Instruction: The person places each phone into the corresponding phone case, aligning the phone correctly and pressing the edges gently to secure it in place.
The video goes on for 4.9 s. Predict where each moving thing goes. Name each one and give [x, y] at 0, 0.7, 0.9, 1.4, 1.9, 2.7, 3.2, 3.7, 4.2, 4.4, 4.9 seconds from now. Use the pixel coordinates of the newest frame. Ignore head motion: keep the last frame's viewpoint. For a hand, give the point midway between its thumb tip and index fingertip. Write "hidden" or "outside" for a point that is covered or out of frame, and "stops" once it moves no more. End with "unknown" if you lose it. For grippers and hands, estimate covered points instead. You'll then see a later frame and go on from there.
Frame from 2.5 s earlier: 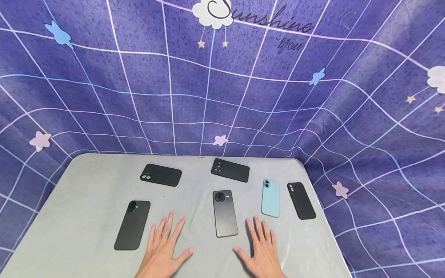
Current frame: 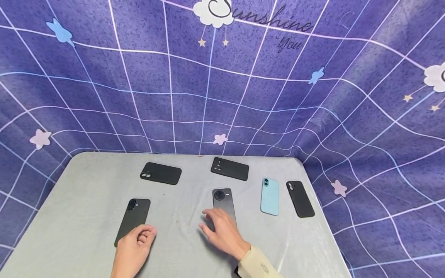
left hand: [149, 231] [131, 225] [126, 224] [120, 219] [118, 213] [123, 214] [124, 217] [124, 222] stops
right hand: [196, 219] [185, 204] [184, 198] [181, 186] [175, 178] [166, 168] [163, 169] stops

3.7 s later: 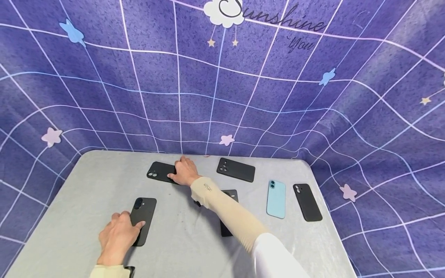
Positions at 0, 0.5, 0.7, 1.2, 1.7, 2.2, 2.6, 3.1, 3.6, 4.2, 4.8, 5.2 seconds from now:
black phone case: [166, 173] [166, 173] [166, 173] [166, 173] [166, 173] [166, 172] [167, 173] [166, 177] [168, 180] [170, 188] [172, 200] [173, 203]
left hand: [130, 221] [131, 222] [131, 221] [131, 220] [131, 219] [132, 219] [130, 213] [127, 213] [126, 215] [126, 216] [124, 217] [117, 214]
right hand: [168, 172] [169, 173] [169, 173] [169, 171] [169, 171] [168, 173] [168, 173] [173, 174] [173, 177] [174, 185] [176, 198] [178, 203]

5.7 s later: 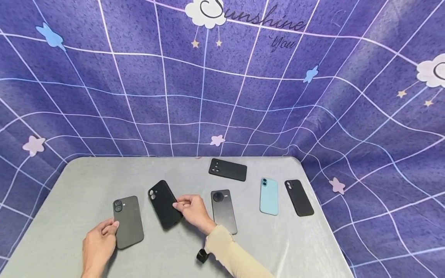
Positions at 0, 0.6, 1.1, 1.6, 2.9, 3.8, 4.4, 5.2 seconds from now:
dark gray smartphone: [129, 222] [140, 221] [142, 225] [143, 229] [145, 230] [152, 215] stops
black phone case: [165, 205] [159, 206] [154, 209] stops
left hand: [109, 218] [124, 216] [129, 214] [133, 213] [134, 213] [140, 211] stops
right hand: [169, 204] [163, 205] [159, 208] [159, 212] stops

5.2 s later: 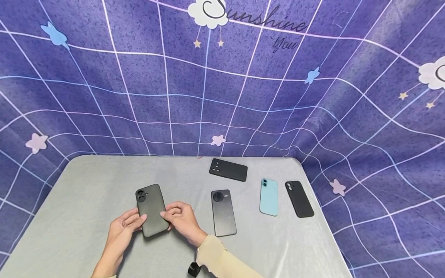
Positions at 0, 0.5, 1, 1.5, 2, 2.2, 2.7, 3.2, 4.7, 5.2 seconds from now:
dark gray smartphone: [152, 212] [152, 210] [151, 211] [149, 214] [150, 223] [150, 226] [151, 229] [151, 221] stops
black phone case: [152, 210] [153, 210] [152, 211] [149, 214] [150, 223] [150, 226] [151, 229] [151, 221] stops
left hand: [139, 211] [139, 210] [139, 212] [130, 206] [127, 211] stops
right hand: [157, 213] [155, 215] [153, 219] [152, 221] [159, 227] [157, 229] [158, 227] [160, 213] [163, 209] [163, 209]

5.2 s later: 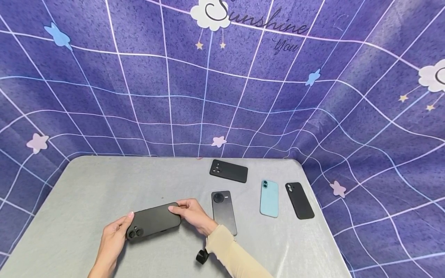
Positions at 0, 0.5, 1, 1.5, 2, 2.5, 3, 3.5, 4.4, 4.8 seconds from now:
dark gray smartphone: [154, 221] [153, 221] [153, 222] [153, 222] [151, 221] [151, 221] [150, 220] [152, 217] [155, 212] [154, 212]
black phone case: [154, 221] [153, 221] [153, 222] [153, 222] [151, 221] [151, 221] [150, 220] [152, 217] [155, 212] [154, 212]
right hand: [164, 209] [165, 208] [165, 209] [165, 208] [163, 211] [163, 215] [162, 220] [165, 216] [166, 212] [166, 212]

